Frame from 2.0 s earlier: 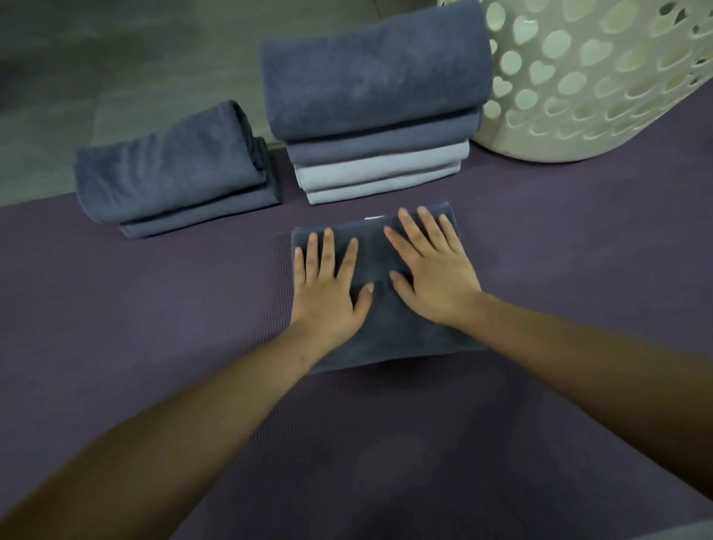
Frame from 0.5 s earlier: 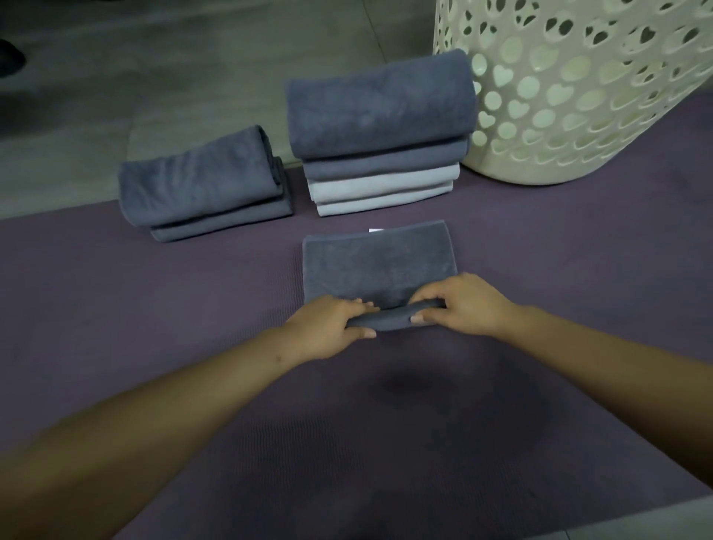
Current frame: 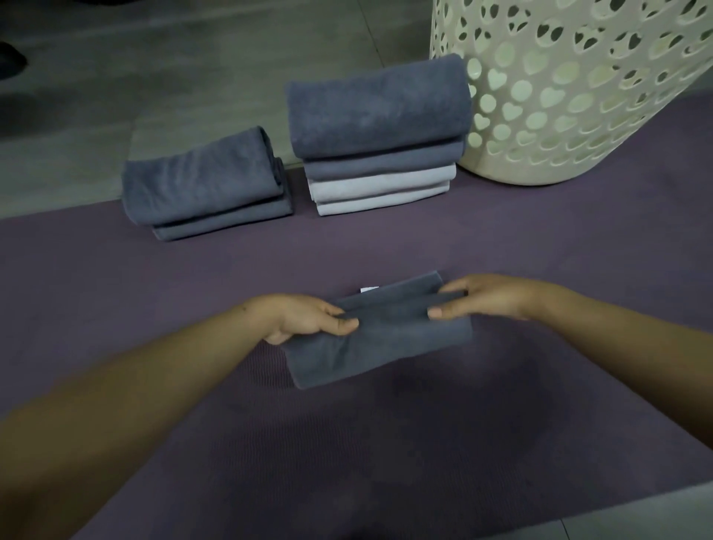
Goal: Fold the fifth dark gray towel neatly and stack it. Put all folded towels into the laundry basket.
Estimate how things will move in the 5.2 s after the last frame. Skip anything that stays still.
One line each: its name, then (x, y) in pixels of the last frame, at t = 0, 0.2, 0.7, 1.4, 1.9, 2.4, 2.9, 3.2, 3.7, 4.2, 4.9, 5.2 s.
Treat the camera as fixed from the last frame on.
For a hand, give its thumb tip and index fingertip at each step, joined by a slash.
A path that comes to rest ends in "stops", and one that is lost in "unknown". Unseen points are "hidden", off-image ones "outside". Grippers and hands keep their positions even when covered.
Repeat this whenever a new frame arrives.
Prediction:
dark gray towel: (379, 332) (376, 325) (372, 313) (370, 325) (377, 327) (248, 241) (222, 171) (234, 203) (238, 217) (191, 175) outside outside
short stack of dark gray towels: (207, 186) (207, 186) (207, 186) (207, 186) (207, 186) (207, 186) (207, 186) (220, 216) (217, 217) (150, 173) outside outside
left hand: (358, 326)/(361, 339) (355, 308)/(352, 322) (394, 331)/(387, 283) (330, 319)/(314, 297) (338, 326)/(312, 321) (147, 241)/(149, 234) (136, 150)/(140, 165) (164, 184)/(149, 191) (172, 178)/(175, 200) (76, 77)/(118, 140) outside outside
right hand: (425, 322)/(423, 316) (411, 295)/(416, 296) (429, 277)/(440, 272) (415, 291)/(420, 265) (416, 289)/(426, 299) (298, 187)/(318, 199) (239, 115)/(280, 132) (245, 141)/(286, 159) (221, 121)/(263, 172) (167, 76)/(197, 113) unknown

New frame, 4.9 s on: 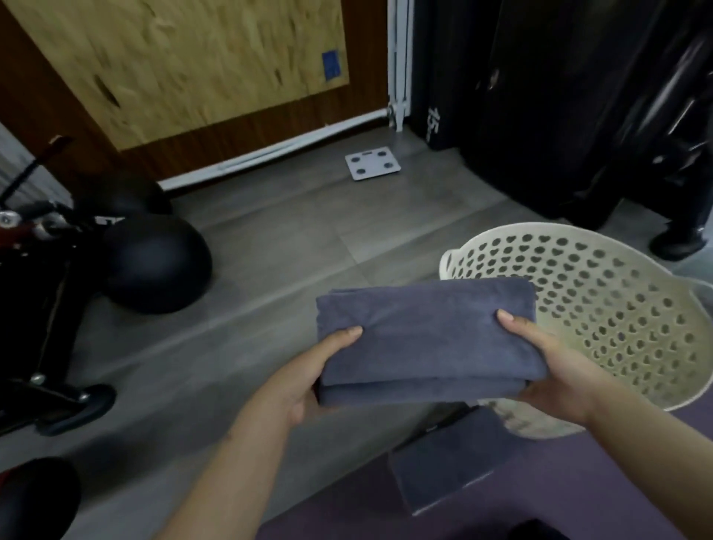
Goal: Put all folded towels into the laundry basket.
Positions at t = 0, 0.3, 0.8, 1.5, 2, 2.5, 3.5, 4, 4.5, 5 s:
dark gray towel: (429, 331) (542, 276) (525, 306) (495, 340) (513, 313) (519, 315) stops
short stack of dark gray towels: (423, 391) (553, 309) (538, 328) (505, 358) (523, 333) (518, 348) (518, 348) (518, 348) (518, 348) hidden
tall stack of gray and white towels: (457, 459) (457, 459) (457, 459) (457, 459) (457, 459) (457, 459) (447, 453) (446, 452) (403, 464) (500, 270)
left hand: (365, 325)/(371, 335) (507, 254)/(503, 263) (519, 275)/(497, 293) (490, 311)/(471, 321) (521, 300)/(498, 292) (437, 414)/(436, 393) (413, 457)/(414, 468) (415, 456)/(414, 465) (361, 473)/(368, 482) (458, 261)/(423, 284)
right hand: (489, 317)/(466, 326) (622, 238)/(594, 254) (583, 279)/(570, 296) (540, 312)/(539, 322) (550, 294)/(548, 301) (518, 386)/(502, 368) (484, 435)/(473, 423) (485, 435)/(468, 431) (447, 439)/(431, 433) (609, 249)/(523, 258)

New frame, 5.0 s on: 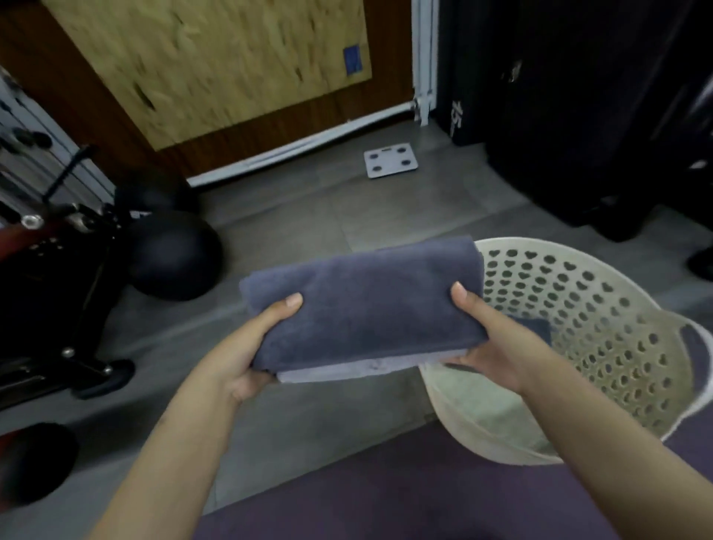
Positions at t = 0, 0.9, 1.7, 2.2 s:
tall stack of gray and white towels: (365, 310) (525, 344) (506, 374) (505, 370)
left hand: (313, 300)/(320, 311) (496, 325)/(488, 342) (479, 367)/(476, 372) (475, 358)/(442, 334)
right hand: (458, 300)/(422, 292) (566, 328)/(559, 355) (544, 371)/(540, 392) (527, 370)/(546, 375)

